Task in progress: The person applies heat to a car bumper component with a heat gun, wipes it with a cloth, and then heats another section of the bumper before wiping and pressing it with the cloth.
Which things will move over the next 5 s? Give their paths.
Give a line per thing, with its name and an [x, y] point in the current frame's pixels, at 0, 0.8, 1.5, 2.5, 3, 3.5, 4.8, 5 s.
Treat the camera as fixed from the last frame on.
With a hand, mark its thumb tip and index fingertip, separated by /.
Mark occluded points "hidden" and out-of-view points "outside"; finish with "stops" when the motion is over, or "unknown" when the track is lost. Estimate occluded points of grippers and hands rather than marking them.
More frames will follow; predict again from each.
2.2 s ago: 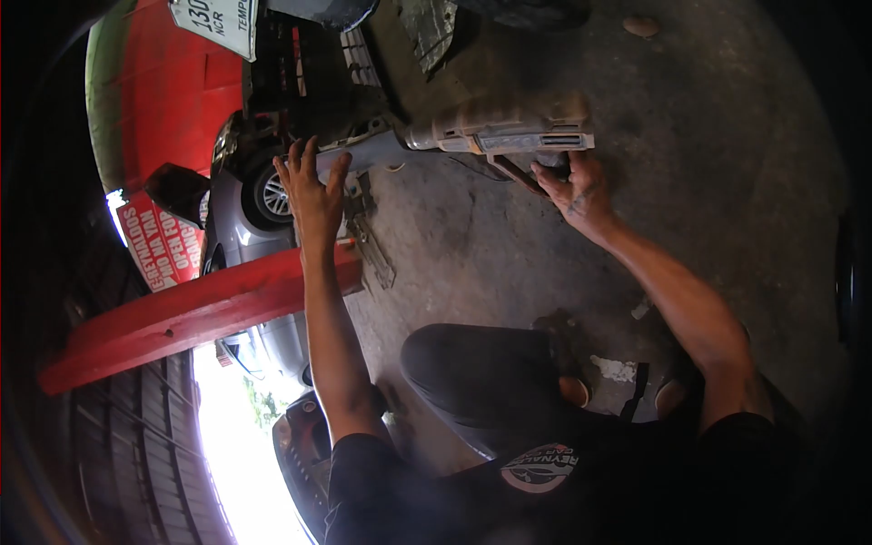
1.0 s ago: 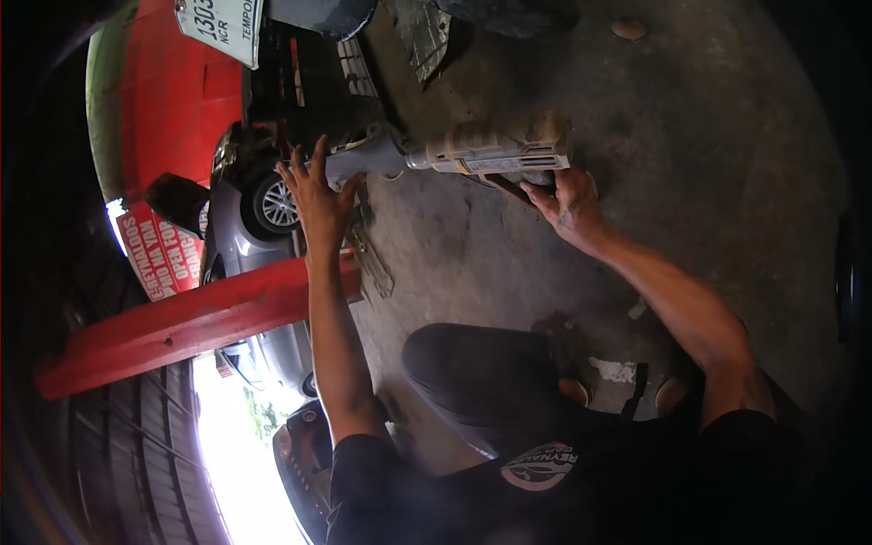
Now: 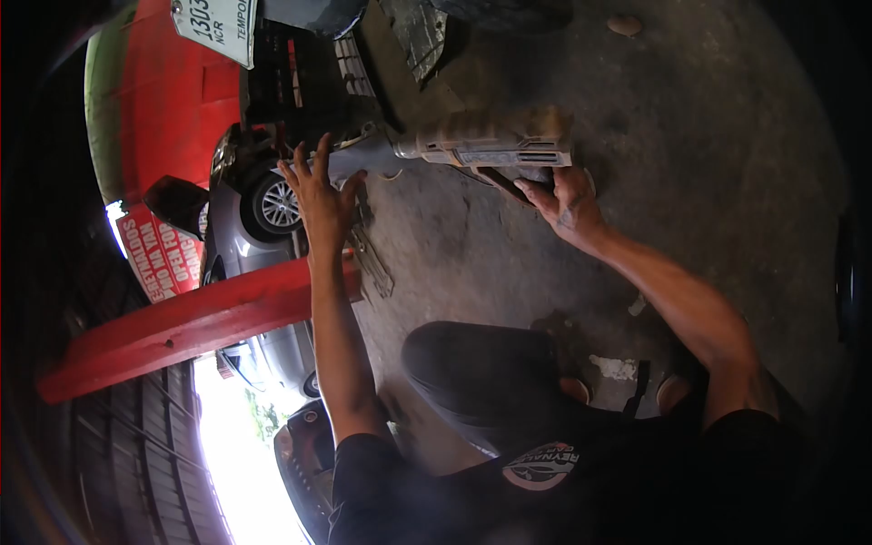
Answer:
heat gun: [499, 146] [502, 143] [583, 104] [606, 101] stops
grey-white cloth rag: hidden hidden [552, 180] [552, 180] [552, 190] [447, 153] [405, 162] [406, 161]
left hand: [362, 175]/[327, 135] [371, 173]/[333, 136] [389, 164]/[340, 135] [394, 149]/[340, 128] [391, 145]/[340, 131] [390, 149]/[345, 132] [381, 147]/[349, 139] [382, 147]/[353, 138]
right hand: [526, 186]/[531, 153] [527, 184]/[534, 152] [606, 136]/[593, 138] [542, 193]/[539, 182] [563, 196]/[559, 185] [434, 165]/[433, 139] [393, 164]/[401, 152] [394, 162]/[401, 151]

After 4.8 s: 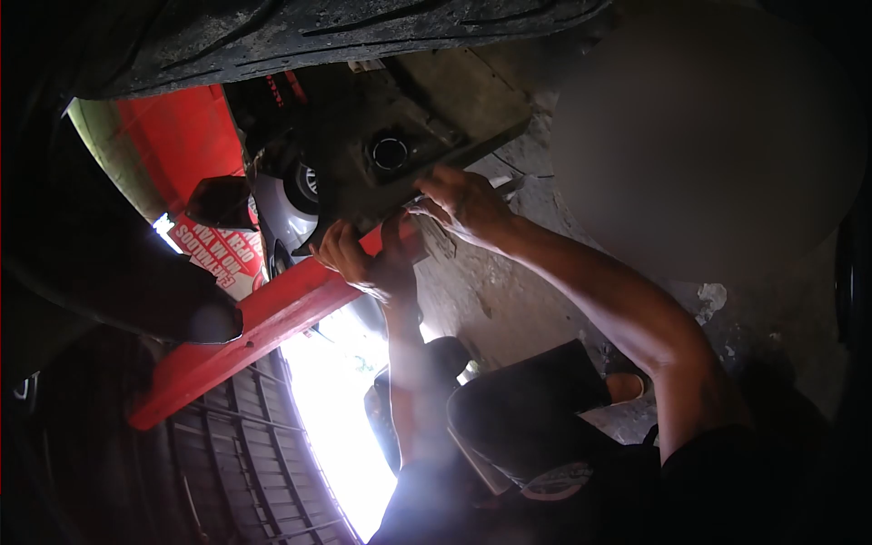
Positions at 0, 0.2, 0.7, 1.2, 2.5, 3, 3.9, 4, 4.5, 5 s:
grey-white cloth rag: [431, 207] [432, 206] [430, 203] [486, 161] [340, 216] [362, 211] [362, 206] [367, 202] [387, 191] [395, 179]
right hand: [418, 209]/[424, 193] [419, 208]/[424, 193] [422, 201]/[426, 186] [482, 119]/[475, 125] [359, 208]/[353, 204] [381, 201]/[371, 208] [385, 195]/[359, 198] [395, 191]/[372, 194] [408, 188]/[391, 194] [423, 200]/[396, 186]

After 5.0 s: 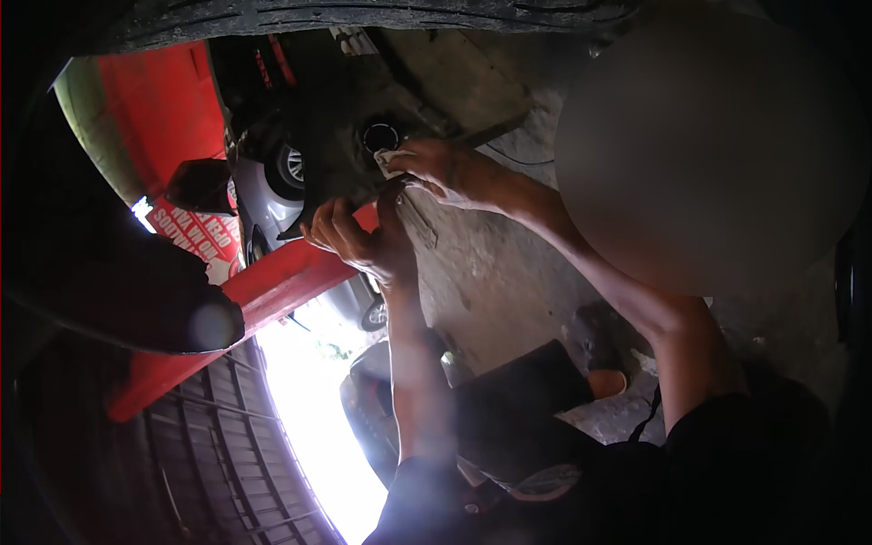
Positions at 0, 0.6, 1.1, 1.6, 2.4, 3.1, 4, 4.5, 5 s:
grey-white cloth rag: [391, 163] [392, 166] [395, 169] [392, 171] [391, 173] [390, 174] [352, 196] [440, 193] [439, 196]
left hand: [396, 183]/[348, 198] [400, 183]/[346, 199] [393, 189]/[358, 202] [391, 189]/[354, 206] [391, 193]/[355, 210] [398, 185]/[350, 204] [401, 190]/[350, 209] [395, 192]/[350, 202] [372, 213]/[352, 194]
right hand: [418, 187]/[392, 170] [421, 186]/[397, 171] [425, 190]/[402, 176] [420, 191]/[398, 176] [413, 191]/[394, 180] [417, 189]/[396, 179] [388, 192]/[357, 194] [433, 212]/[426, 175] [387, 206]/[394, 193]

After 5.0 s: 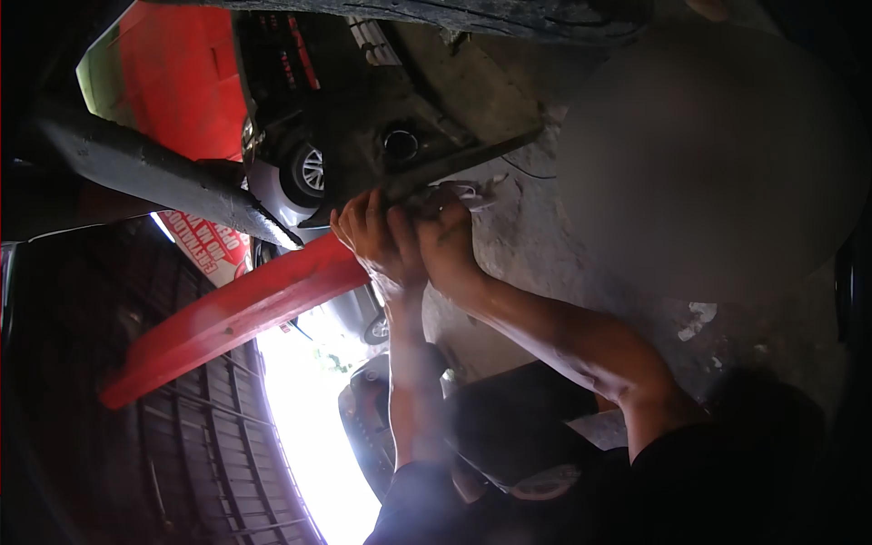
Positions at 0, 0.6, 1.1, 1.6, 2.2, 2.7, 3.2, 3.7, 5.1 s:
grey-white cloth rag: [461, 195] [431, 203] [432, 190] [450, 174] [399, 194] [416, 197] [411, 200] [427, 194] [423, 185]
left hand: [398, 205]/[379, 185] [423, 214]/[377, 189] [440, 203]/[378, 188] [433, 195]/[376, 193] [432, 193]/[374, 197] [429, 201]/[371, 204] [432, 198]/[375, 200] stops
right hand: [411, 201]/[418, 190] [438, 186]/[437, 176] [443, 187]/[441, 176] [471, 151]/[475, 138] [399, 176]/[376, 184] [397, 194]/[386, 206] [428, 192]/[399, 191] [440, 184]/[417, 183] [438, 203]/[426, 187]

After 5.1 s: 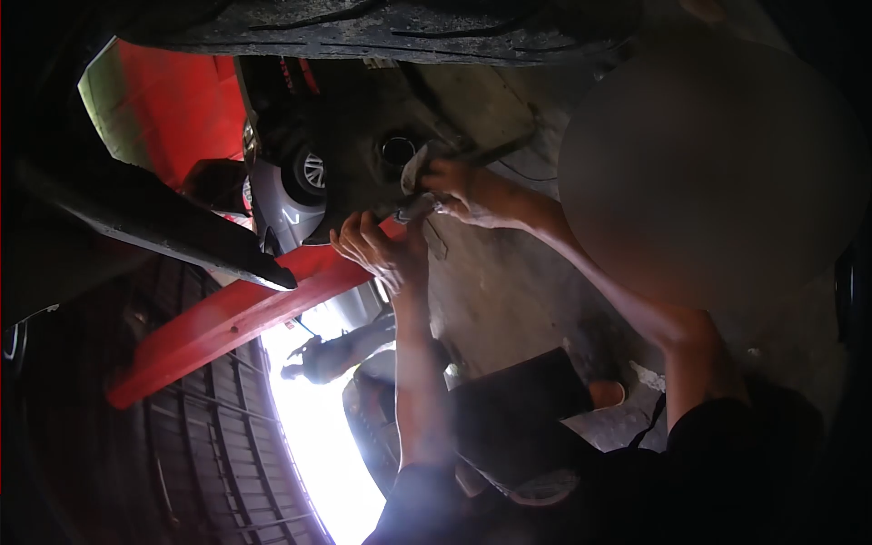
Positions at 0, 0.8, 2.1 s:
right hand: [432, 212]/[420, 196] [424, 191]/[404, 197] [430, 184]/[416, 188]

